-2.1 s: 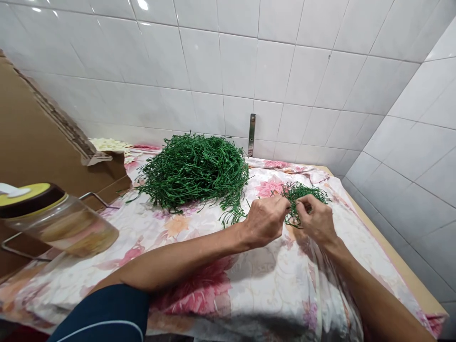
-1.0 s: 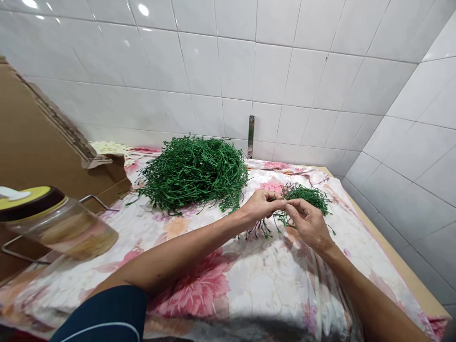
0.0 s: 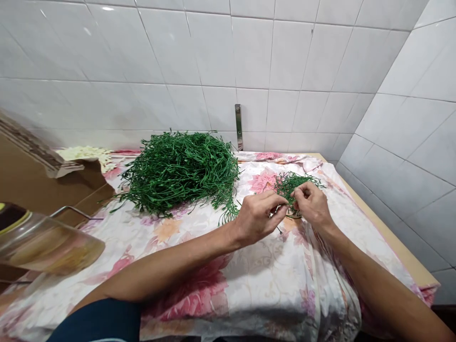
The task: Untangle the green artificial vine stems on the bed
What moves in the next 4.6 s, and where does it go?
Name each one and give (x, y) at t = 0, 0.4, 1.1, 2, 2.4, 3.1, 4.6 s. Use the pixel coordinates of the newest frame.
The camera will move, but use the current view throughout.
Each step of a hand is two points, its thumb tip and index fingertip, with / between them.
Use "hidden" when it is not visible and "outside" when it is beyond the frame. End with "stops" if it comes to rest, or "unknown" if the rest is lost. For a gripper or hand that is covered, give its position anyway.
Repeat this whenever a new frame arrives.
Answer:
small bunch of green vine stems: (284, 211) (259, 212) (264, 214) (258, 213) (253, 213) (257, 211) (253, 212)
left hand: (285, 207)/(287, 206) (279, 189)/(276, 196) (279, 201)/(285, 197) (279, 196)/(277, 201) (273, 189)/(270, 194) (277, 196)/(272, 200) (281, 191)/(269, 196)
right hand: (294, 188)/(296, 194) (306, 182)/(307, 174) (286, 193)/(285, 195) (284, 196)/(287, 185) (284, 197)/(285, 200) (288, 195)/(289, 197) (283, 198)/(284, 202)

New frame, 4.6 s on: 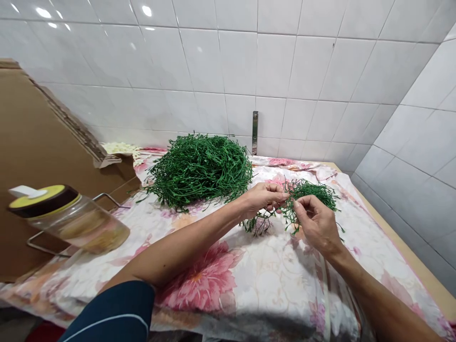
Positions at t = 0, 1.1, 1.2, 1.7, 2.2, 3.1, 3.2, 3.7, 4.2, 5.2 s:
small bunch of green vine stems: (265, 215) (264, 216) (265, 219) (288, 212) (291, 208) (291, 217) (290, 215) (277, 220) (293, 210) (289, 207)
left hand: (295, 196)/(282, 201) (292, 198)/(287, 196) (292, 202)/(288, 199) (287, 207)/(291, 203) (290, 203)/(290, 205) (290, 213)/(292, 214) (289, 211)/(292, 213) (294, 215)/(291, 217) (293, 210)/(293, 211) (286, 206)/(287, 208)
right hand: (296, 203)/(297, 208) (309, 205)/(306, 196) (309, 204)/(303, 197) (299, 205)/(296, 204) (302, 205)/(297, 200) (298, 212)/(294, 211) (297, 211)/(295, 211) (297, 213)/(301, 216) (296, 211)/(295, 211) (295, 206)/(294, 207)

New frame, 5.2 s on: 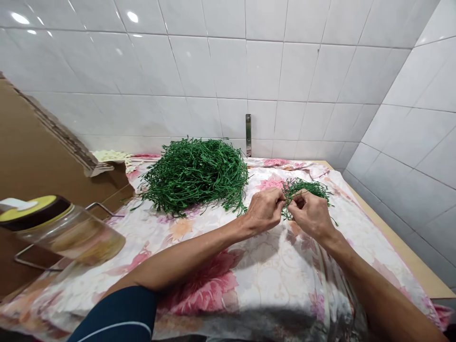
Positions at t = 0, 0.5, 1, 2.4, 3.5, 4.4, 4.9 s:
small bunch of green vine stems: (285, 204) (262, 212) (265, 214) (259, 211) (261, 214) (262, 217) (270, 212)
left hand: (282, 204)/(284, 205) (284, 193)/(276, 199) (288, 197)/(281, 203) (282, 187)/(274, 194) (288, 197)/(285, 193) (291, 196)/(286, 199) (281, 194)/(280, 198)
right hand: (291, 203)/(290, 204) (306, 187)/(305, 186) (288, 199)/(288, 200) (309, 185)/(307, 183) (295, 193)/(293, 194) (287, 198)/(287, 197) (289, 200)/(286, 200)

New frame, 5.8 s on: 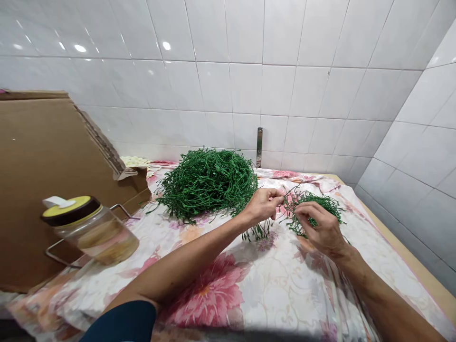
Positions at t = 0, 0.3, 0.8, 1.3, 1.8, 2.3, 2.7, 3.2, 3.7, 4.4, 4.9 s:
small bunch of green vine stems: (265, 221) (268, 226) (271, 231) (279, 226) (268, 230) (273, 220) (271, 210) (262, 208) (267, 210) (265, 208) (265, 207)
left hand: (285, 199)/(285, 203) (294, 204)/(292, 208) (296, 209)/(294, 212) (291, 212)/(293, 211) (289, 210)/(292, 213) (284, 209)/(289, 208) (278, 199)/(282, 196) (278, 179)/(273, 186) (282, 185)/(278, 191) stops
right hand: (301, 215)/(297, 216) (299, 212)/(295, 210) (301, 212)/(302, 214) (299, 213)/(300, 216) (296, 213)/(296, 216) (292, 215)/(290, 216) (289, 203)/(288, 204) (279, 196)/(277, 193) (282, 185)/(285, 195) (285, 184)/(287, 191) (293, 182)/(293, 185)

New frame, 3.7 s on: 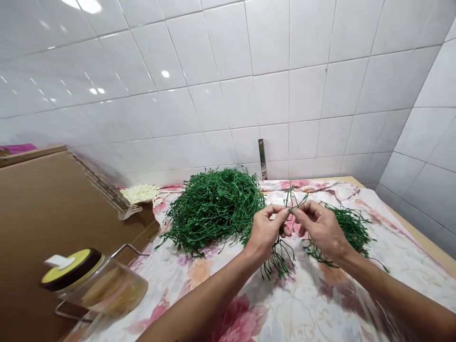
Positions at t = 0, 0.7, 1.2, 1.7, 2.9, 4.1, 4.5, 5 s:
small bunch of green vine stems: (279, 241) (276, 241) (276, 241) (277, 241) (277, 242) (277, 241) (280, 237) (271, 233)
left hand: (293, 209)/(289, 215) (294, 209)/(286, 219) (292, 208)/(286, 219) (295, 208)/(289, 220) (291, 206)/(291, 218) (293, 208)/(289, 214) (292, 213)/(290, 219) (284, 203)/(282, 211)
right hand: (293, 210)/(298, 218) (296, 209)/(300, 215) (304, 209)/(305, 210) (299, 206)/(302, 210) (294, 217)/(294, 213) (297, 216)/(298, 214) (299, 212)/(302, 215) (320, 212)/(323, 218)

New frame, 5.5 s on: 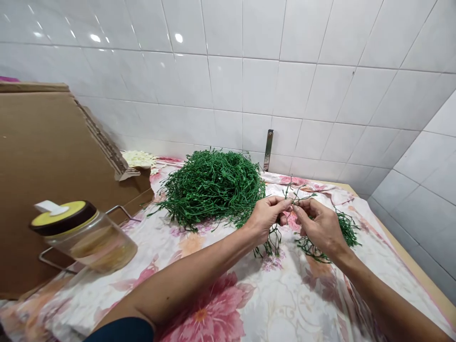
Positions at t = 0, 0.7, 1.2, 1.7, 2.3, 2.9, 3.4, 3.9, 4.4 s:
small bunch of green vine stems: (274, 230) (271, 226) (272, 221) (270, 222) (286, 215) (290, 216) (272, 234) (267, 231) (265, 231)
left hand: (295, 200)/(290, 208) (293, 195)/(285, 206) (291, 195)/(285, 205) (292, 200)/(287, 210) (298, 210)/(294, 219) (298, 212)/(298, 216) (295, 210)/(294, 212) (301, 212)/(293, 213) (304, 213)/(293, 217)
right hand: (293, 206)/(294, 209) (295, 208)/(296, 209) (311, 207)/(312, 207) (335, 195)/(329, 196) (299, 213)/(299, 216) (295, 216)/(293, 217) (297, 211)/(294, 210) (296, 217)/(297, 218) (299, 219)/(298, 218)

